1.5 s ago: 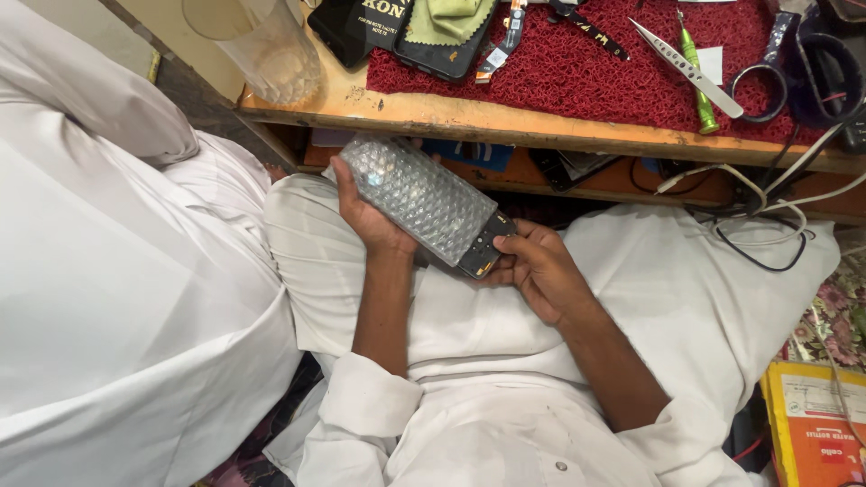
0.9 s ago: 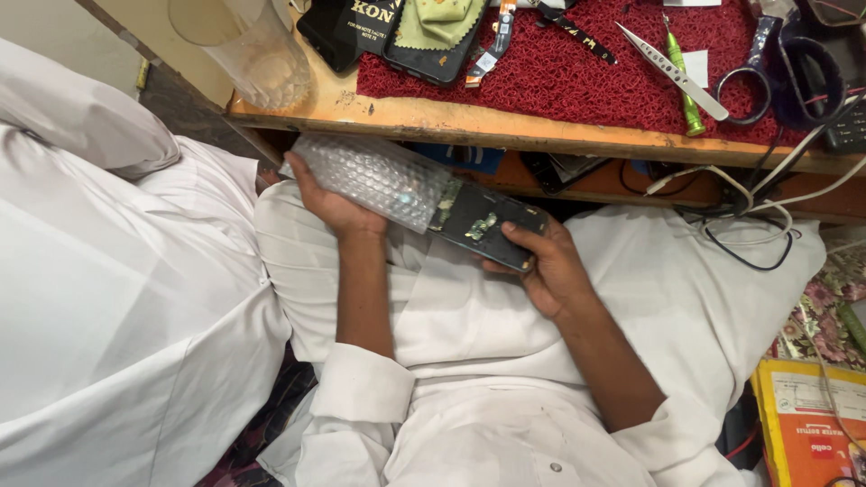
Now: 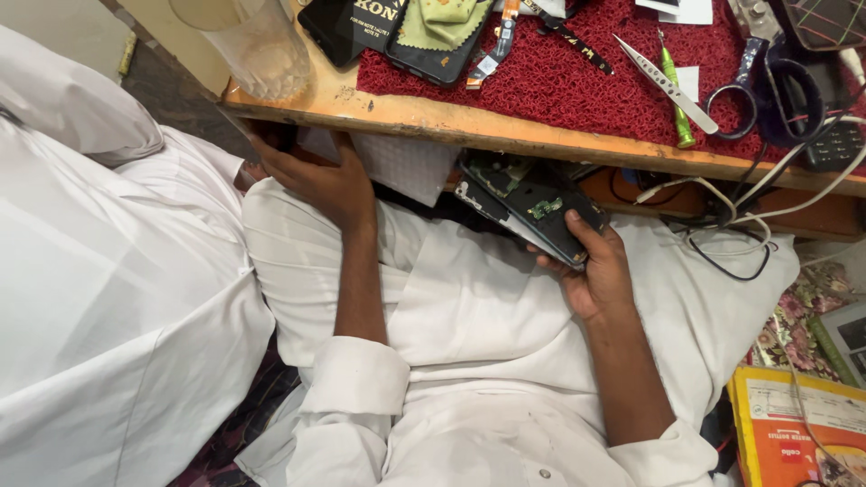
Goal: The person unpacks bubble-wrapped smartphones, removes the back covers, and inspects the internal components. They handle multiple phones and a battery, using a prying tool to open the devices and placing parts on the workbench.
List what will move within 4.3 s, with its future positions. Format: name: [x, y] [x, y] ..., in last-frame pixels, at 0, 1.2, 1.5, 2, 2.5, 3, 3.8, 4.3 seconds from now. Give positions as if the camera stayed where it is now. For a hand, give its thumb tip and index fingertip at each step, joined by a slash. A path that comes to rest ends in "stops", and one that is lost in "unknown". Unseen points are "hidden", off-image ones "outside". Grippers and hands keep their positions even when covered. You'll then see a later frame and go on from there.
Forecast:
clear bubble wrap sleeve: [392, 162] [369, 176] [402, 195] [409, 194] [415, 192] [428, 213] [423, 185] [429, 190]
opened phone with green circuit board: [528, 207] [514, 214] [541, 229] [536, 230] [518, 238] [499, 241] [489, 193] [495, 195]
left hand: [335, 126]/[250, 134] [454, 225]/[431, 173] [384, 239]/[414, 161] [397, 219]/[406, 146] [405, 215]/[412, 143] [412, 233]/[439, 170] [429, 217]/[439, 184] [431, 217]/[431, 184]
right hand: [572, 214]/[559, 207] [552, 229]/[539, 209] [575, 246]/[571, 219] [572, 251]/[574, 222] [546, 261]/[554, 224] [532, 256]/[536, 221] [575, 171]/[529, 164] [551, 183]/[552, 178]

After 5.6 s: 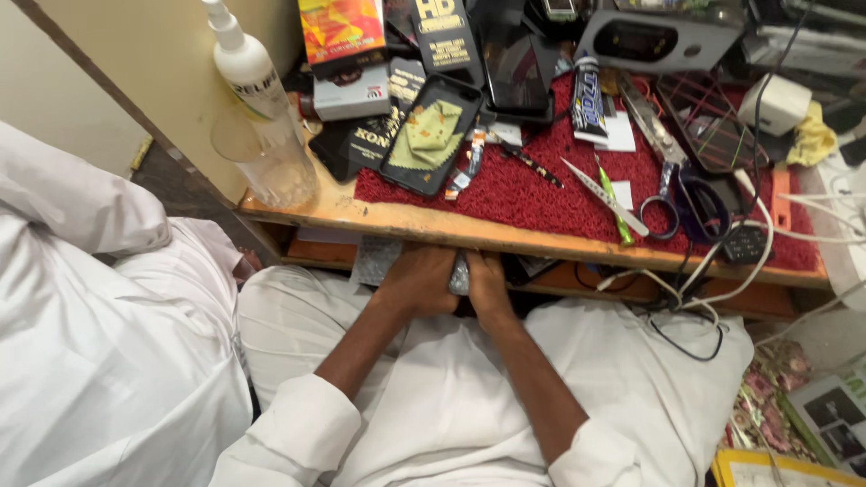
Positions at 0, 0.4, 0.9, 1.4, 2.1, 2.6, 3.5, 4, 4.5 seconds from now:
clear bubble wrap sleeve: [453, 275] [447, 271] [456, 268] [460, 262] [389, 259] [399, 254] stops
black smartphone with exposed white battery: [514, 65] [514, 65] [514, 65] [514, 65] [514, 65] [514, 65] [514, 65] [522, 61] [507, 82]
left hand: [445, 293]/[451, 261] [462, 287]/[453, 230] [474, 300]/[454, 247] [462, 281]/[430, 256] [458, 299]/[442, 273] [491, 316]/[484, 285] [541, 239]/[533, 240] [534, 230]/[526, 233] [514, 153]/[508, 121]
right hand: [467, 235]/[465, 225] [479, 239]/[482, 221] [481, 243]/[481, 230] [476, 267]/[475, 254] [470, 267]/[468, 259] [492, 298]/[495, 288] [526, 74]/[553, 64] [522, 97]/[570, 34] [531, 173]/[572, 93]

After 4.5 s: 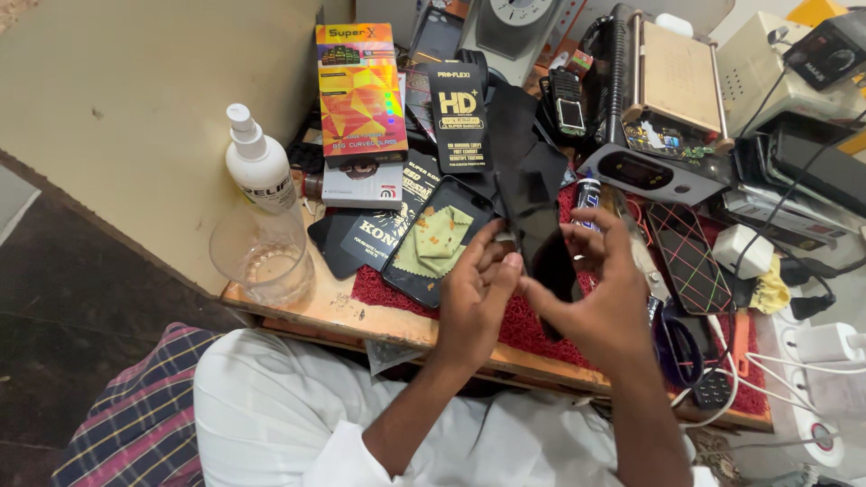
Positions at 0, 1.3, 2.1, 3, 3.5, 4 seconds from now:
black smartphone with exposed white battery: [540, 252] [503, 330] [513, 332] [509, 341] [509, 348] [479, 377]
left hand: [514, 261]/[509, 222] [455, 284]/[466, 252] [464, 296]/[475, 258] [463, 305]/[475, 268] [445, 323]/[465, 291] [430, 349]/[455, 364]
right hand: [526, 283]/[575, 215] [535, 339]/[525, 332] [524, 349]/[525, 351] [519, 366]/[521, 363] [504, 410]/[512, 371] [504, 453]/[503, 413]

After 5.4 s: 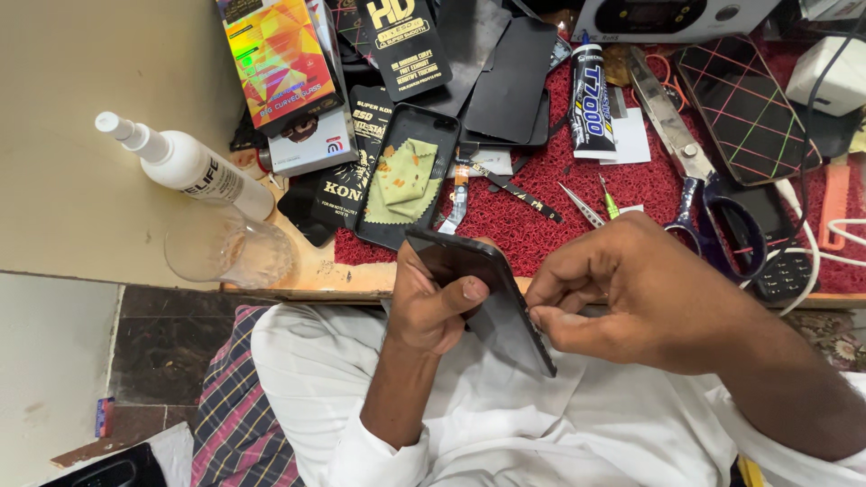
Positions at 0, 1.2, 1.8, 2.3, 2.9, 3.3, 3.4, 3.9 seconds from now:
black smartphone with exposed white battery: [487, 299] [487, 302] [483, 248] [500, 237] [499, 248] [502, 247] stops
left hand: [482, 289]/[488, 262] [487, 293]/[487, 264] [482, 210]/[483, 201] [416, 189]/[473, 174] [416, 191]/[474, 179] [419, 191]/[475, 181] [419, 190]/[472, 180] [425, 195]/[476, 182]
right hand: [539, 327]/[535, 328] [540, 327]/[536, 327] [540, 313]/[507, 270] [504, 284]/[508, 250] [539, 287]/[510, 262] [546, 310]/[516, 259] [540, 319]/[519, 259] [511, 303]/[522, 250]

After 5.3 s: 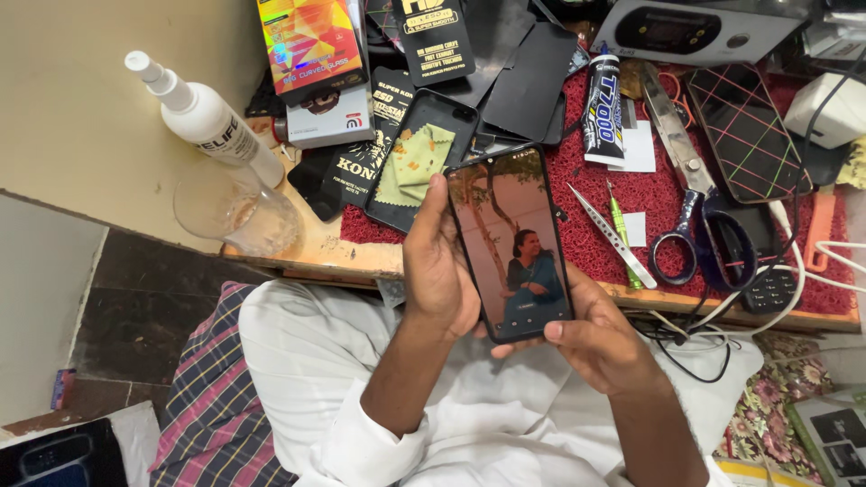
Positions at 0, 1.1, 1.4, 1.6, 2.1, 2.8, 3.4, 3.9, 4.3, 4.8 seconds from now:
black smartphone with exposed white battery: [510, 245] [513, 242] [514, 241] [516, 242] [532, 249] [563, 256] [522, 224] [478, 189] [494, 175] [496, 182]
left hand: [430, 183]/[490, 177] [433, 186]/[490, 180] [435, 189]/[484, 176] [435, 191]/[480, 177] [447, 189]/[502, 180] [506, 226]/[544, 193] [538, 246]/[496, 157] [459, 215]/[461, 140] [479, 178]/[451, 140] [519, 211]/[472, 157]
right hand: [552, 329]/[517, 272] [548, 329]/[524, 269] [550, 330]/[525, 271] [553, 330]/[526, 273] [608, 270]/[535, 269] [634, 275]/[557, 266] [572, 279]/[558, 235] [528, 235]/[534, 161] [534, 213]/[541, 143] [512, 125]/[505, 90]

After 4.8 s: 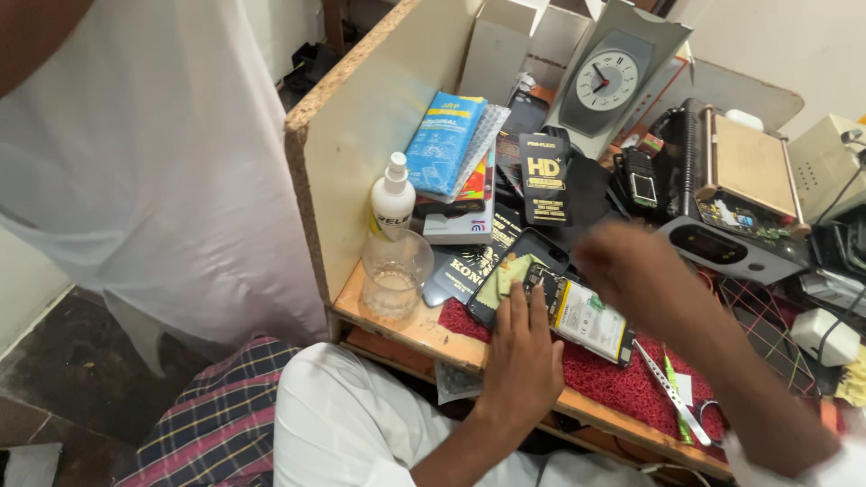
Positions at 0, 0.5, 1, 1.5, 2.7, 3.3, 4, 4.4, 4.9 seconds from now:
blue and yellow JRP packet: [445, 143] [437, 144] [446, 132] [580, 297] [605, 235] [618, 240] [577, 281] [572, 295] [561, 345]
flat bubble-wrapped package: [482, 146] [482, 146] [482, 146] [482, 146] [439, 122] [443, 120] [441, 147] stops
orange holographic Super X box: [470, 185] [470, 185] [470, 185] [470, 185] [457, 143] [458, 142] [462, 166] stops
white box with red logo: [460, 223] [460, 223] [460, 223] [460, 223] [461, 200] [465, 194] [462, 211] stops
left hand: [561, 346]/[533, 288] [552, 354]/[535, 303] [535, 355]/[521, 304] [548, 332]/[535, 247] [438, 152]/[430, 146] [442, 152]/[436, 146] [502, 191]/[533, 191] [491, 209]/[529, 212] [506, 284]/[538, 258]
right hand: [578, 273]/[577, 246] [433, 148]/[472, 133] [452, 121]/[460, 120] [579, 330]/[577, 292] [633, 250]/[631, 244] [645, 264]/[638, 257] [615, 348]/[602, 341] [602, 357]/[587, 359] [566, 402]/[554, 414]

